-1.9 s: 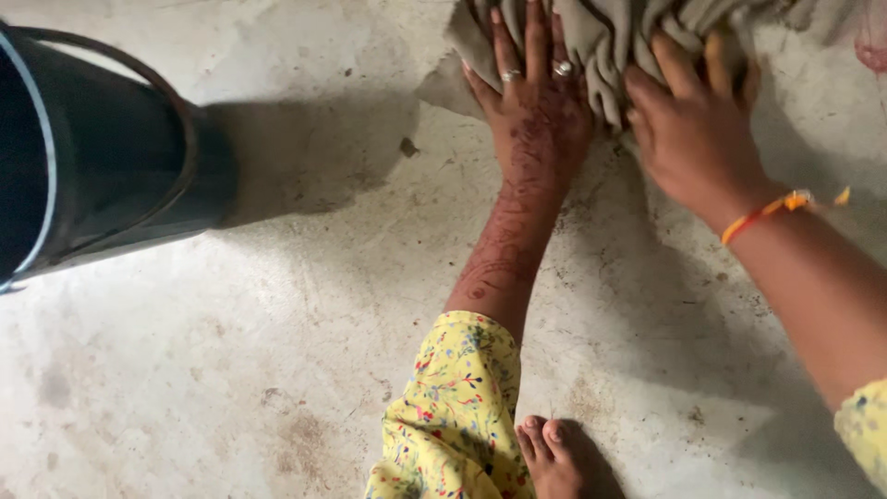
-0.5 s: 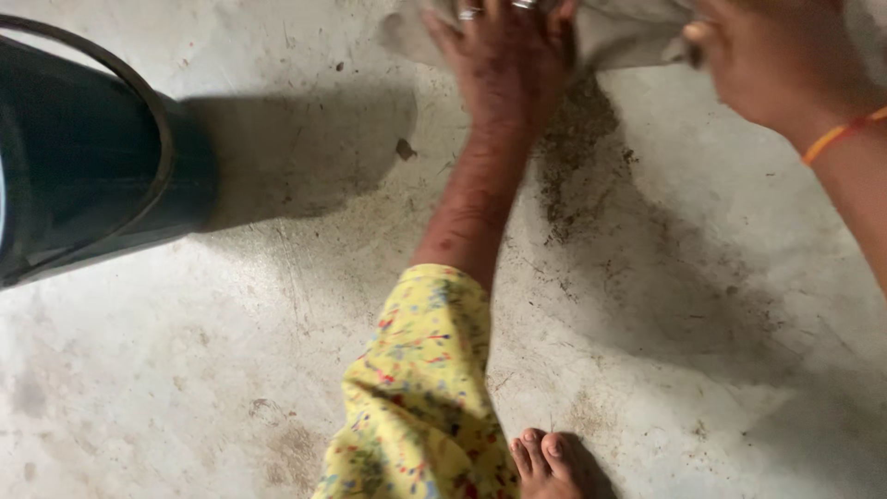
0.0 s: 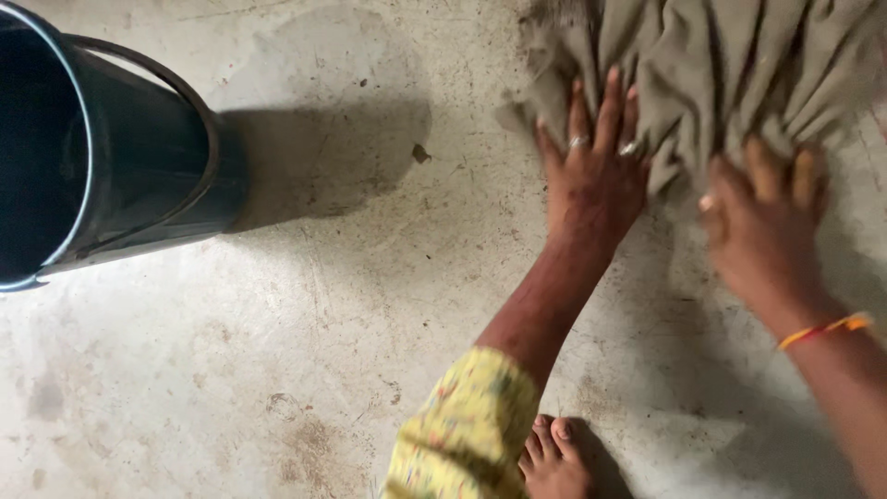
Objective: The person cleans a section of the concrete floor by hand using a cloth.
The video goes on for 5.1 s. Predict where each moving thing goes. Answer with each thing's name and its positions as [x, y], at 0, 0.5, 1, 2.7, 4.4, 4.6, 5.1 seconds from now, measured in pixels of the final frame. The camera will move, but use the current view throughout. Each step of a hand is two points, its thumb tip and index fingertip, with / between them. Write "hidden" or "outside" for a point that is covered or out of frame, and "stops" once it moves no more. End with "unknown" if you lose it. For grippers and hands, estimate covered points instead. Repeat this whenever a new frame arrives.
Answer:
grey-brown cleaning cloth: [686, 76] [630, 106] [623, 56] [818, 56] [834, 79] [812, 88] [765, 120]
left hand: [650, 157]/[632, 88] [571, 188]/[553, 125] [592, 74]/[571, 11] [790, 51]/[781, 33] [805, 74]/[810, 26] [765, 131]/[783, 58] [718, 203]/[729, 132]
right hand: [707, 204]/[719, 166] [625, 228]/[622, 197] [652, 111]/[646, 76] [861, 86]/[861, 59] [872, 124]/outside [845, 191]/[864, 149] [785, 241]/[808, 210]

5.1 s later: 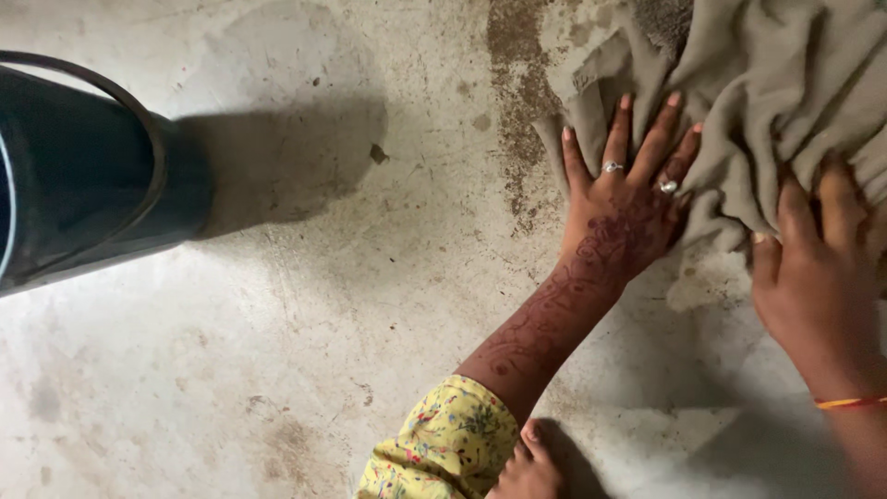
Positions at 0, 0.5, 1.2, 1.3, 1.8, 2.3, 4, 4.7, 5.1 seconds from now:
grey-brown cleaning cloth: [741, 104] [775, 33] [706, 103] [673, 137] [616, 85] [615, 37] [810, 40] [665, 187] [555, 193]
left hand: [691, 197]/[700, 120] [737, 34]/outside [637, 200]/[637, 132] [608, 238]/[603, 172] [594, 168]/[577, 97] [587, 78]/[574, 1] [766, 86]/[781, 5] [599, 273]/[608, 210] [490, 266]/[476, 204]
right hand: [768, 233]/[791, 200] [821, 76]/[845, 31] [727, 236]/[744, 193] [686, 266]/[696, 223] [630, 193]/[629, 150] [640, 112]/[644, 74] [832, 54]/[846, 32] [621, 311]/[649, 267] [519, 304]/[539, 252]

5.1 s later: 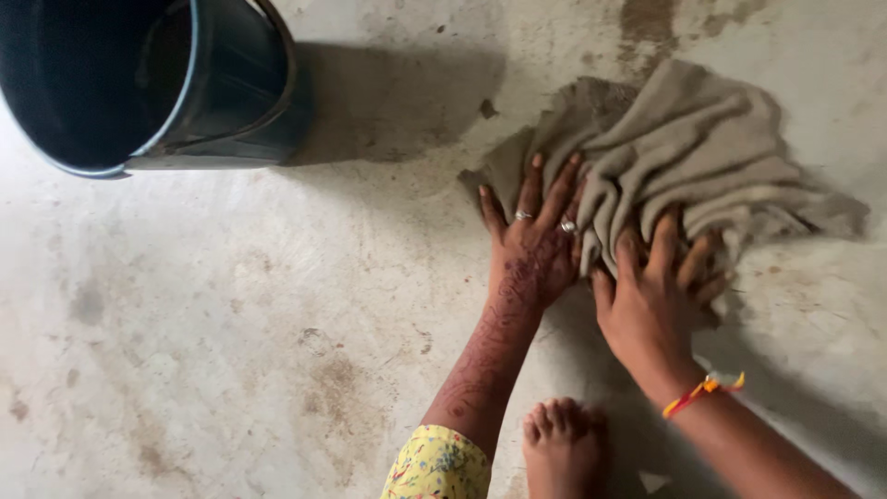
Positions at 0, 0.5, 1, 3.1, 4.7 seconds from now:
grey-brown cleaning cloth: [663, 173] [554, 62] [553, 41] [832, 46] outside
left hand: [579, 235]/[583, 171] [525, 90]/[504, 37] [522, 27]/outside [806, 40]/[789, 11] unknown
right hand: [597, 277]/[626, 230] [565, 134]/[566, 85] [576, 69]/[577, 34] [881, 65]/[886, 43] outside

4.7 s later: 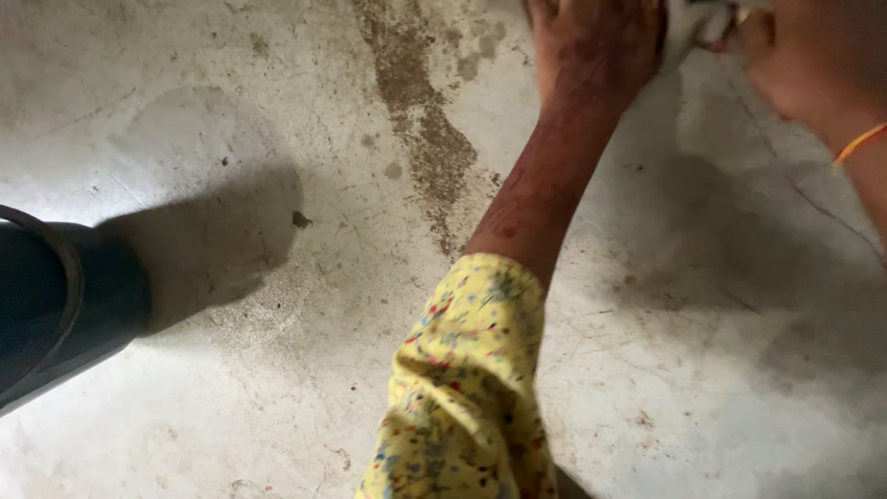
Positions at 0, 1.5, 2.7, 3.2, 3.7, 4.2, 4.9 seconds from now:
grey-brown cleaning cloth: [696, 22] [749, 49] [688, 136] [696, 127] [696, 108] [690, 117] [720, 120]
right hand: [756, 24]/[770, 31] [798, 93]/[816, 59] [669, 262]/[706, 197] [675, 255]/[705, 185] [683, 236]/[707, 174] [682, 250]/[705, 193] [730, 258]/[749, 205]

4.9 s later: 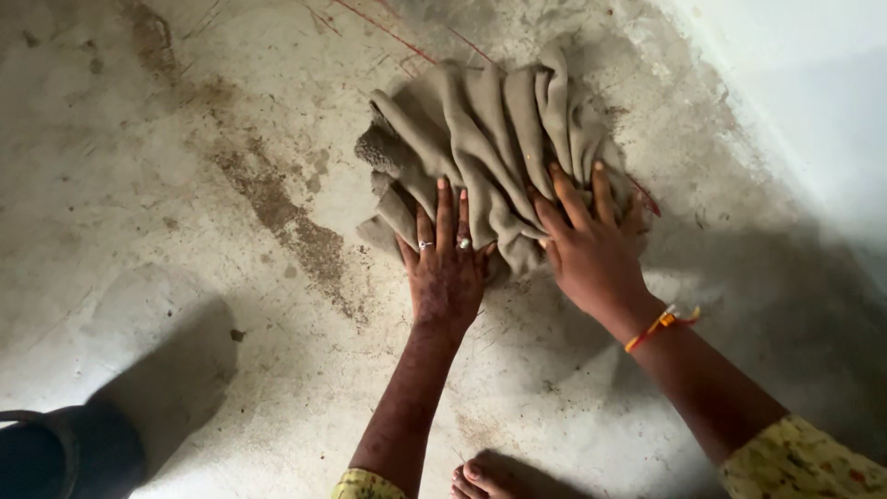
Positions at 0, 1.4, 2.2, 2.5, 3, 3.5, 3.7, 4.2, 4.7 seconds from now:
grey-brown cleaning cloth: [488, 155] [539, 99] [572, 117] [560, 97] [539, 62] [549, 67] [557, 84] [559, 85] [532, 17]
left hand: [495, 243]/[461, 188] [530, 166]/[511, 106] [570, 198]/[547, 132] [550, 166]/[535, 106] [520, 141]/[506, 77] [540, 138]/[513, 82] [569, 177]/[531, 130] [571, 173]/[541, 114] [535, 93]/[510, 36]
right hand: [547, 240]/[536, 200] [586, 184]/[579, 135] [627, 213]/[625, 167] [605, 171]/[601, 122] [598, 141]/[594, 93] [607, 148]/[598, 104] [619, 163]/[613, 119] [605, 151]/[603, 99] [574, 72]/[570, 20]

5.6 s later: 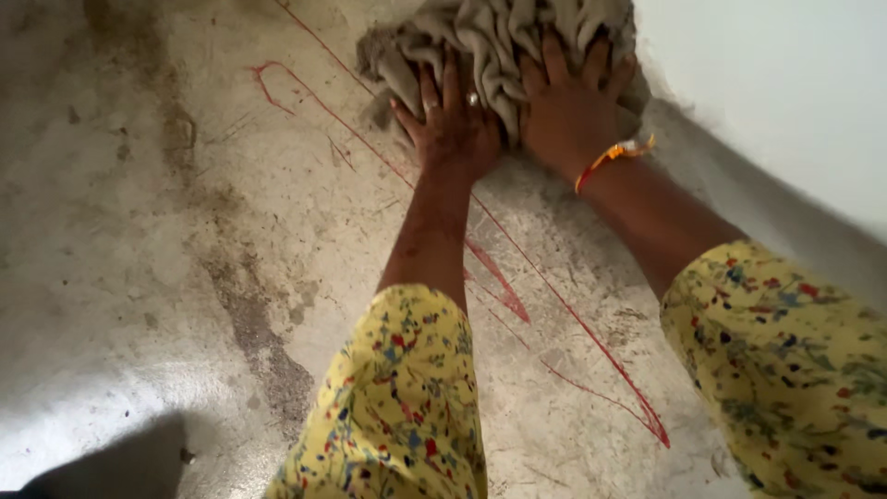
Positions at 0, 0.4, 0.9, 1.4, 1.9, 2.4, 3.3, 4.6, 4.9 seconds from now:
grey-brown cleaning cloth: [499, 49] [488, 53] [488, 70] [489, 121] [480, 230] [429, 247] [207, 366] [225, 454] [294, 409]
left hand: [491, 111]/[471, 74] [473, 59]/[458, 31] [476, 98]/[457, 56] [482, 199]/[457, 149] [475, 319]/[451, 270] [402, 328]/[383, 282] [211, 436]/[152, 421] [295, 497]/[243, 483] [367, 459]/[322, 429]
right hand: [527, 107]/[526, 56] [515, 59]/[510, 18] [519, 93]/[519, 59] [523, 204]/[523, 165] [520, 319]/[516, 277] [449, 330]/[444, 283] [258, 415]/[240, 377] [317, 485]/[274, 460] [401, 423]/[354, 389]

